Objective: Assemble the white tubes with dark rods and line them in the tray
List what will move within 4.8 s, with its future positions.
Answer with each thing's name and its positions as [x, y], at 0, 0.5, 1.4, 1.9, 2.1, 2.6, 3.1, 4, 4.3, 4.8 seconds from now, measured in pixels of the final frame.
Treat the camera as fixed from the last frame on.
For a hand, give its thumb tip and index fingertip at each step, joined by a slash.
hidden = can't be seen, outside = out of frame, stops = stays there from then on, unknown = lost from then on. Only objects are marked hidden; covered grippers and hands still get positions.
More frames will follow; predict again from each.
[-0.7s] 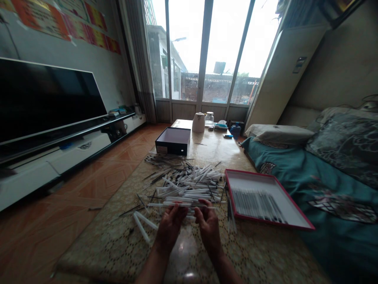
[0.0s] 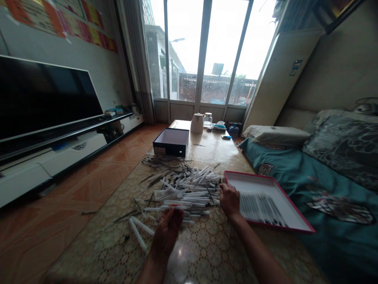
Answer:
white pen tube: [171, 207] [173, 207] [184, 211] [184, 212] [184, 213] [184, 214] [184, 214] [186, 215] [186, 214] [199, 207]
left hand: [175, 210]/[174, 207] [178, 209]/[177, 206] [189, 212]/[188, 211] [188, 213]/[188, 211] [188, 213]/[188, 212] [187, 214]/[188, 212] [187, 214]/[188, 212] [189, 216]/[190, 214] [193, 219]/[194, 216] [180, 197]/[182, 196]
right hand: [222, 190]/[220, 189] [222, 180]/[219, 181] [201, 219]/[200, 216] [204, 216]/[200, 220] [204, 216]/[201, 225] [203, 216]/[199, 223] [202, 217]/[199, 222] [204, 216]/[199, 226] [199, 220]/[195, 210] [206, 215]/[203, 211]

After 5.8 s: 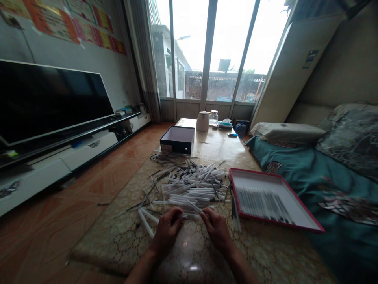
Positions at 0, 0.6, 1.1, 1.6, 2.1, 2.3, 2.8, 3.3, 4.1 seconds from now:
white pen tube: [198, 211] [199, 221] [198, 222] [199, 224] [202, 226] [204, 227] [213, 234] [207, 224] [242, 203]
translucent pen cap: [182, 215] [188, 220] [189, 222] [190, 223] [193, 225] [196, 226] [206, 232] [199, 222] [233, 195]
left hand: [184, 218]/[185, 217] [186, 222]/[189, 221] [187, 224]/[190, 223] [189, 224]/[193, 225] [187, 226]/[189, 234] [190, 227]/[191, 234] [199, 231]/[201, 239] [198, 222]/[200, 225] [199, 220]/[199, 209]
right hand: [203, 214]/[199, 214] [208, 223]/[206, 224] [206, 224]/[204, 225] [206, 227]/[208, 229] [210, 228]/[212, 234] [210, 228]/[215, 239] [220, 234]/[223, 251] [215, 228]/[215, 231] [248, 208]/[243, 212]

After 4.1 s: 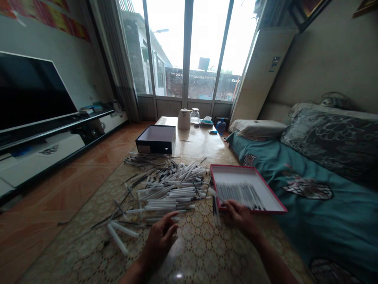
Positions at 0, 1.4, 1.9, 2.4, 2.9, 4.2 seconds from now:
white pen tube: [221, 200] [247, 189] hidden hidden hidden hidden
left hand: [178, 225]/[179, 213] [177, 223]/[180, 219] [177, 222]/[180, 219] [162, 182]/[163, 177] [161, 178]/[154, 166] [161, 179]/[165, 176]
right hand: [226, 204]/[222, 209] [243, 185]/[244, 181] [184, 209]/[189, 196] [178, 178]/[179, 170] [162, 178]/[163, 164] [173, 176]/[169, 174]

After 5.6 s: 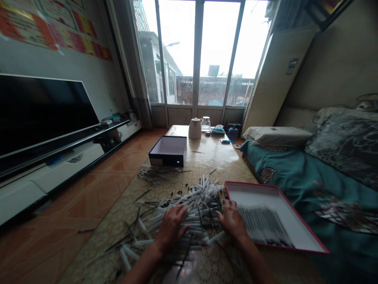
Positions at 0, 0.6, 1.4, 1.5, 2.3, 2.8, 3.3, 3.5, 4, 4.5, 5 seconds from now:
handful of small dark pen parts: [178, 193] [178, 193] [174, 195] [176, 193] [221, 206] [219, 213] hidden hidden hidden hidden hidden
pile of white pen tubes: [190, 222] [178, 228] [178, 228] [178, 228] [178, 228] [186, 226] [187, 223] [186, 220] [186, 221] [182, 224] [184, 225]
left hand: [186, 226]/[189, 208] [163, 207]/[169, 203] [173, 200]/[175, 196] [176, 197]/[177, 194] [198, 223]/[202, 214] [181, 256]/[192, 232] [184, 245]/[187, 221] [182, 244]/[185, 221] [178, 241]/[183, 220] [168, 247]/[174, 231] [165, 246]/[170, 250]
right hand: [220, 210]/[223, 204] [185, 194]/[180, 186] [175, 201]/[173, 196] [176, 199]/[175, 194] [231, 212]/[223, 206] [223, 211]/[221, 209] [218, 209]/[217, 211] [192, 211]/[191, 210] [217, 204]/[215, 202] [199, 202]/[197, 201] [225, 233]/[223, 235]

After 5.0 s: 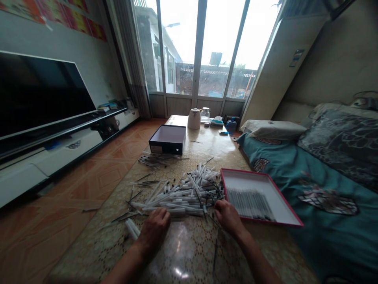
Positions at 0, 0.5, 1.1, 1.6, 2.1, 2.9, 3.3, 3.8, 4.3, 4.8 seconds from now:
white pen tube: hidden [169, 204] [160, 209] [164, 214] [174, 220] [173, 216] [175, 217] stops
thin dark refill rod: [216, 246] [213, 241] [195, 218] [190, 221] [193, 220] hidden hidden hidden hidden hidden
left hand: [165, 218]/[170, 222] [171, 203]/[169, 205] [166, 210]/[164, 209] [168, 213]/[166, 213] [179, 220]/[177, 219] [180, 216]/[177, 215] [181, 216]/[178, 215] [182, 218]/[180, 216] stops
right hand: [218, 209]/[216, 211] [220, 233]/[216, 237] [204, 221]/[198, 218] [201, 224]/[194, 225] [202, 214]/[198, 213] [211, 212]/[207, 211] [196, 220]/[195, 218] [193, 223]/[192, 220] [195, 219]/[193, 228] [195, 220]/[191, 225]

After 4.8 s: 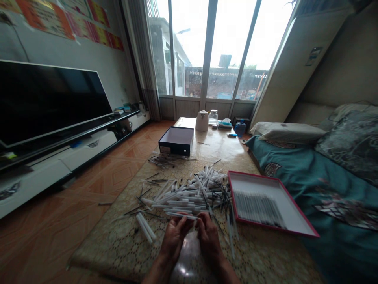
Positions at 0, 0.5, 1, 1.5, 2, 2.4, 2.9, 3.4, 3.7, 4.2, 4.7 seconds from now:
white pen tube: [182, 215] [183, 216] [183, 217] [182, 217] [184, 218] [184, 217] [185, 218] [201, 211] [201, 210] [187, 221] [187, 222]
left hand: [188, 217]/[186, 215] [188, 218]/[187, 216] [187, 218]/[186, 216] [187, 218]/[186, 216] [189, 219]/[188, 217] [187, 219]/[187, 216] [196, 222]/[195, 221] [183, 203]/[189, 200] [184, 200]/[186, 200] [176, 212]/[173, 211] [182, 216]/[180, 217]
right hand: [200, 219]/[197, 224] [200, 219]/[197, 228] [200, 219]/[198, 228] [200, 220]/[197, 226] [202, 218]/[198, 229] [200, 219]/[197, 229] [199, 225]/[191, 213] [207, 219]/[203, 214] [207, 221]/[203, 216] [197, 229]/[193, 224] [197, 229]/[193, 227]

